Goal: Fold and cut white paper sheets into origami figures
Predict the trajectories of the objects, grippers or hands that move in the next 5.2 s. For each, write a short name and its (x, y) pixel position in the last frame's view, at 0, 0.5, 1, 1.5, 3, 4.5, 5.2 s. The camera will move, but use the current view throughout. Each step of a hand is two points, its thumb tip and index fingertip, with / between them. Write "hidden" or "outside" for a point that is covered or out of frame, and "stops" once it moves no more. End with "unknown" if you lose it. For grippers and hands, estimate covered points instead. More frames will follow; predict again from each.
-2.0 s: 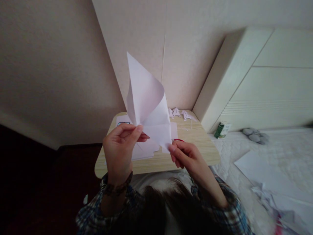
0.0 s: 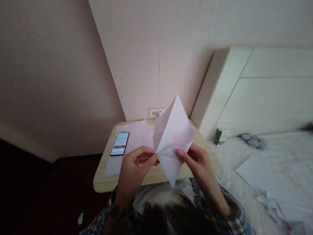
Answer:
folded white paper sheet: (173, 140) (174, 140) (172, 138) (175, 139) (174, 141) (170, 143) (168, 145)
left hand: (158, 155)/(157, 158) (154, 152)/(154, 154) (154, 153)/(154, 155) (154, 153)/(153, 152) (155, 153)/(154, 153) (165, 153)/(163, 150) (164, 154)/(162, 149)
right hand: (175, 150)/(174, 153) (172, 152)/(172, 152) (178, 147)/(183, 152) (179, 147)/(182, 154) (191, 141)/(187, 153) (173, 149)/(174, 156) (173, 148)/(175, 157)

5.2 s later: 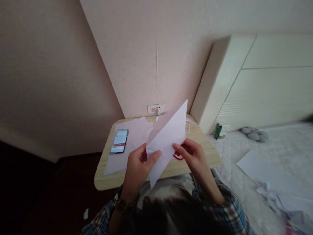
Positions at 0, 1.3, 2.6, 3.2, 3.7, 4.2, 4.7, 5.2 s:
folded white paper sheet: (166, 141) (171, 155) (177, 157) (185, 153) (185, 151) (184, 151) (166, 129) (156, 142)
left hand: (162, 150)/(160, 145) (167, 164)/(168, 162) (168, 148)/(172, 152) (163, 149)/(167, 157) (148, 147)/(151, 152) (142, 146)/(145, 149) (169, 163)/(161, 128) (151, 141)/(157, 148)
right hand: (172, 143)/(174, 153) (182, 157)/(180, 162) (175, 146)/(174, 149) (197, 138)/(197, 142) (198, 138)/(199, 142) (200, 138)/(200, 143) (182, 150)/(180, 153) (167, 155)/(165, 154)

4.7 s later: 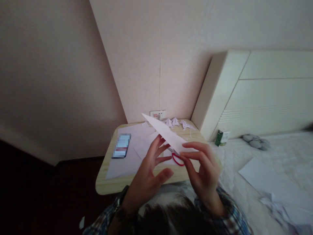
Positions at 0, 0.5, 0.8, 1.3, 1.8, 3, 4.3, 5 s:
folded white paper sheet: (169, 136) (160, 148) (169, 163) (170, 168) (173, 158) (173, 175) (168, 147) (169, 147)
left hand: (172, 168)/(164, 134) (154, 147)/(160, 153) (165, 159)/(166, 165) (165, 158)/(163, 157) (173, 165)/(165, 150) (167, 159)/(165, 163) (155, 149)/(152, 144) (159, 149)/(156, 142)
right hand: (184, 155)/(182, 158) (170, 160)/(167, 160) (176, 157)/(175, 156) (178, 150)/(178, 155) (188, 145)/(189, 149) (177, 149)/(177, 149) (192, 159)/(190, 158) (198, 165)/(188, 167)

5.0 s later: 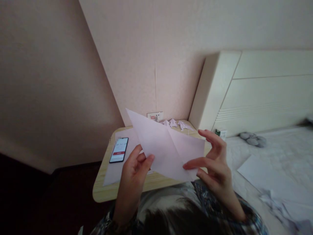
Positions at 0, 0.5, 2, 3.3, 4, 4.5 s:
folded white paper sheet: (166, 149) (170, 149) (173, 139) (176, 147) (175, 154) (171, 152)
left hand: (156, 152)/(153, 144) (165, 160)/(160, 149) (163, 161)/(168, 169) (163, 161)/(168, 164) (161, 154)/(151, 142) (159, 157)/(153, 149)
right hand: (195, 167)/(186, 169) (189, 150)/(193, 160) (199, 168)/(185, 162) (194, 159)/(197, 141) (180, 159)/(176, 157) (181, 158)/(185, 165)

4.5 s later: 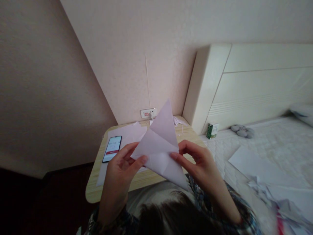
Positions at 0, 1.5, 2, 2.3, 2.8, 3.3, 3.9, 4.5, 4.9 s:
folded white paper sheet: (161, 148) (159, 149) (157, 157) (152, 157) (157, 168) (160, 172) (166, 183) (166, 180) (165, 178)
left hand: (149, 153)/(143, 146) (151, 155)/(150, 164) (147, 151)/(142, 153) (143, 146)/(140, 149) (153, 161)/(157, 165) (161, 160)/(163, 164) (167, 167)/(166, 165) (162, 153)/(161, 169) (164, 154)/(163, 169)
right hand: (171, 153)/(175, 160) (173, 147)/(174, 156) (163, 154)/(166, 161) (166, 157)/(168, 154) (158, 159)/(157, 160) (158, 163)/(159, 161) (160, 159)/(163, 161) (165, 153)/(165, 160) (165, 154)/(166, 163)

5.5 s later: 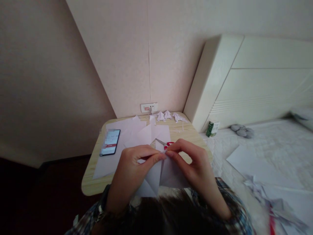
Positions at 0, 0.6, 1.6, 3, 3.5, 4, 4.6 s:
folded white paper sheet: (163, 174) (164, 172) (161, 172) (164, 174) (164, 175) (168, 168) (168, 167)
left hand: (163, 154)/(164, 164) (162, 153)/(164, 163) (165, 152)/(164, 154) (168, 151)/(166, 158) (166, 150)/(166, 158) (164, 152)/(163, 159) (163, 149)/(159, 157)
right hand: (166, 149)/(167, 159) (169, 150)/(168, 159) (169, 154)/(171, 162) (164, 156)/(169, 165) (163, 156)/(168, 165) (170, 151)/(172, 157) (174, 149)/(179, 159)

